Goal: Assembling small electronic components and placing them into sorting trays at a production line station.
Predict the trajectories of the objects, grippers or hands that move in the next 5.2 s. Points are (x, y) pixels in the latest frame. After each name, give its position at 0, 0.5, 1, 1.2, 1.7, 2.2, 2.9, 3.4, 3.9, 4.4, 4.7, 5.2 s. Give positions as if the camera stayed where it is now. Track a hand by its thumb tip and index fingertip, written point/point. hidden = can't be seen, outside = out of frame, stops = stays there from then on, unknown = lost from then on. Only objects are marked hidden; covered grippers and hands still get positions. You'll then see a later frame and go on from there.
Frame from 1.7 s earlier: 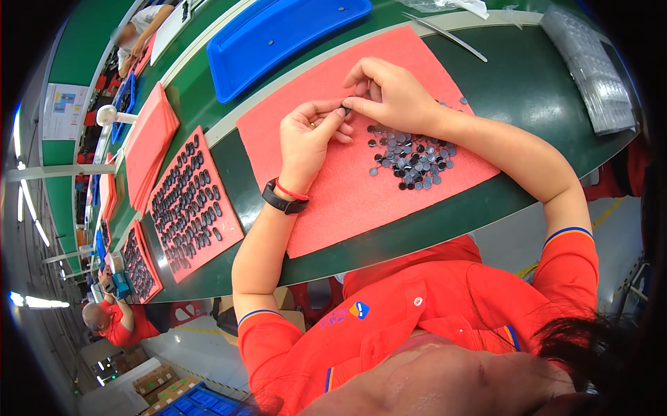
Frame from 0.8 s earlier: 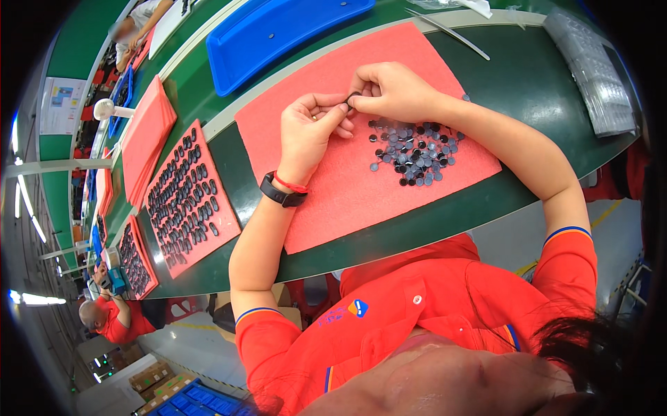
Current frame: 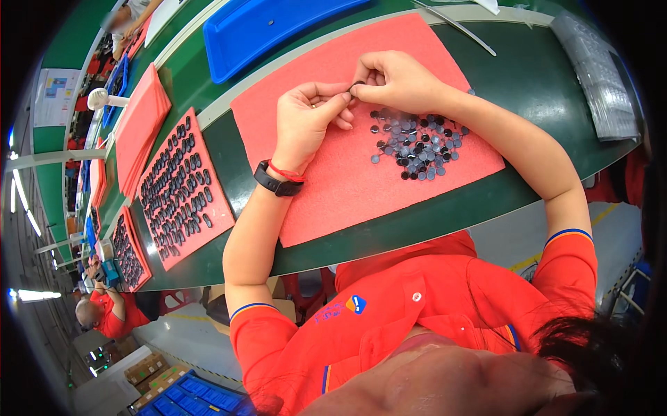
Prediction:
small black oval plastic part: (355, 88) (355, 88) (355, 87) (356, 86) (357, 86) (355, 85) (356, 84) (340, 80) (339, 76) (331, 76) (301, 90) (213, 210)
left hand: (345, 94)/(348, 87) (347, 95)/(351, 87) (348, 92)/(350, 86) (348, 94)/(351, 87) (347, 94)/(350, 88) (346, 91)/(350, 84) (346, 89)/(349, 83) (322, 74)/(334, 73) (339, 85)/(342, 76) (325, 77)/(333, 72) (293, 96)/(298, 82) (213, 210)/(210, 212)

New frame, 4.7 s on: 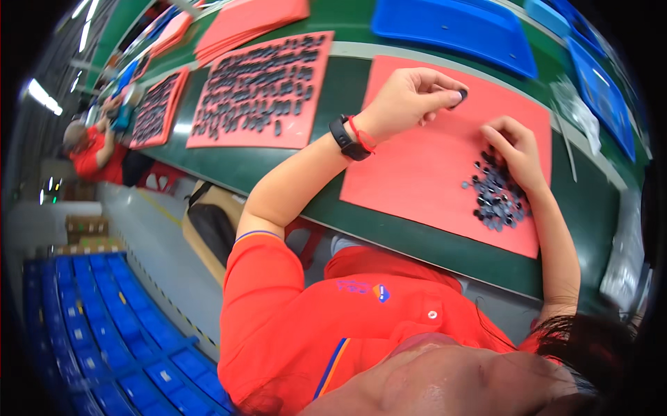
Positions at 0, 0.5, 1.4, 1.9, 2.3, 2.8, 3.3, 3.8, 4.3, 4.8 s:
small black oval plastic part: (460, 96) (288, 122) (286, 129) stops
left hand: (451, 94)/(455, 88) (288, 123)/(282, 122) (451, 98)/(434, 46) (468, 66)/(440, 28) unknown
right hand: (487, 130)/(485, 135) (487, 128)/(485, 133) (530, 111)/(516, 115) (535, 116)/(522, 121) (537, 107)/(518, 102) (525, 98)/(517, 99) (518, 100)/(513, 104) (520, 107)/(517, 112) (522, 111)/(517, 115) (515, 110)/(510, 112)

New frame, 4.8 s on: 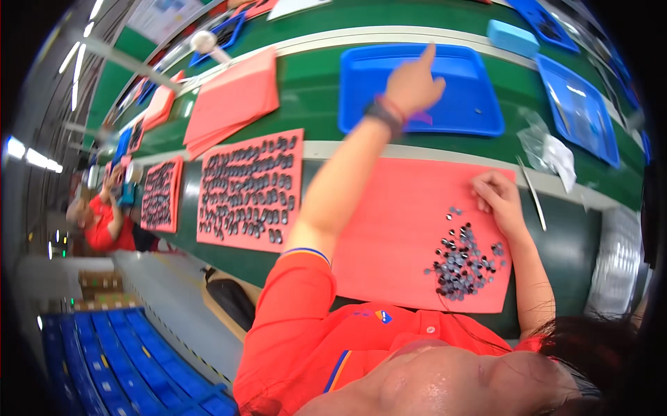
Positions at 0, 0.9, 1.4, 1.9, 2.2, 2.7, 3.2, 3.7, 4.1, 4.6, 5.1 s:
left hand: (441, 81)/(427, 44) (288, 362)/(430, 387) (211, 363)/outside (217, 349)/outside unknown

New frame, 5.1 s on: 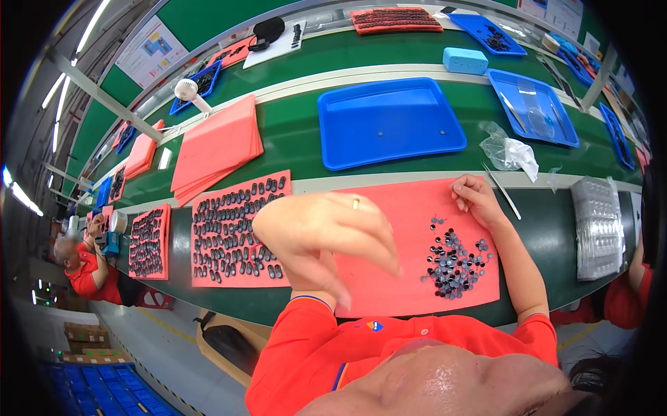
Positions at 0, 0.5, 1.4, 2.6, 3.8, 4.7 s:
left hand: (345, 308)/(392, 270) (354, 128)/(325, 112) (357, 133)/(326, 120) (349, 130)/(321, 118) (313, 79)/(293, 85) (292, 49)/(303, 67)
right hand: (456, 184)/(454, 187) (454, 184)/(452, 188) (456, 184)/(452, 186) (453, 183)/(450, 187) (454, 58)/(455, 65) (457, 36)/(452, 52)

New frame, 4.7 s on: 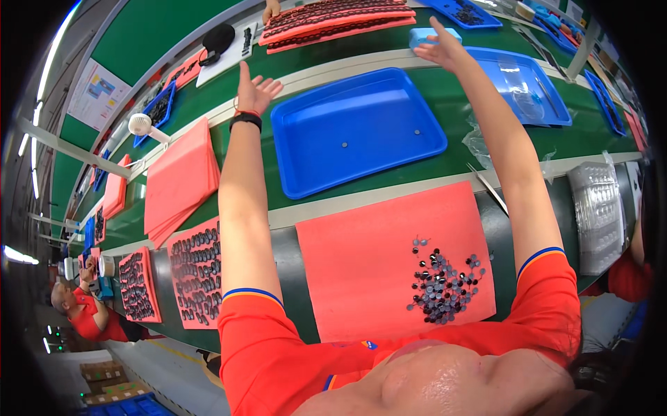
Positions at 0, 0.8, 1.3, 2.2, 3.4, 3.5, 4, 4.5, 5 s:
pink foam sheet: (336, 15) (341, 42) (355, 111) (370, 162) (388, 210) (390, 252) (398, 299) (376, 269) (372, 264)
stack of pink foam sheets with black parts: (340, 33) (346, 65) (367, 161) (376, 206) (339, 194) stops
batch of black plastic ring frames: (336, 12) (342, 39) (355, 96) (361, 140) (353, 122) (357, 137) (375, 197) (370, 200) (369, 201)
left hand: (244, 61)/(262, 77) (263, 62)/(270, 60) (267, 143)/(277, 135) (276, 174)/(279, 164) (235, 164)/(236, 146) (238, 174)/(239, 155) (263, 244)/(265, 221) (283, 257)/(269, 227) (282, 251)/(277, 223)
right hand: (430, 20)/(427, 38) (425, 32)/(418, 35) (454, 85)/(440, 84) (447, 122)/(441, 118) (465, 87)/(452, 86) (468, 98)/(460, 99) (479, 158)/(468, 144) (475, 174)/(466, 159) (473, 171)/(463, 160)

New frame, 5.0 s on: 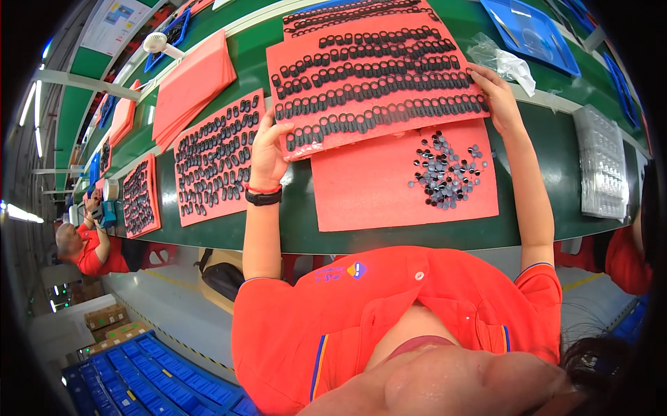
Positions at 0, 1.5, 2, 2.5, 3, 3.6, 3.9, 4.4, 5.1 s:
pink foam sheet: (373, 83) (375, 74) (369, 66) (362, 50) (374, 27) (320, 9) (222, 48) (202, 75) (202, 75)
batch of black plastic ring frames: (375, 85) (389, 94) (394, 135) (398, 137) (398, 137) (407, 135) (394, 144) (408, 140) (411, 138)
left hand: (288, 124)/(286, 101) (277, 103)/(291, 91) (270, 109)/(286, 97) (254, 102)/(276, 84) (243, 106)/(273, 89) (350, 140)/(323, 114) (355, 145)/(334, 120) (365, 148)/(347, 117) (352, 140)/(336, 114)
right hand: (475, 72)/(466, 66) (475, 59)/(467, 55) (481, 58)/(472, 52) (484, 48)/(466, 41) (477, 38)/(468, 29) (412, 0)/(403, 3) (281, 10)/(278, 11) (352, 9)/(348, 15) (493, 124)/(494, 124)

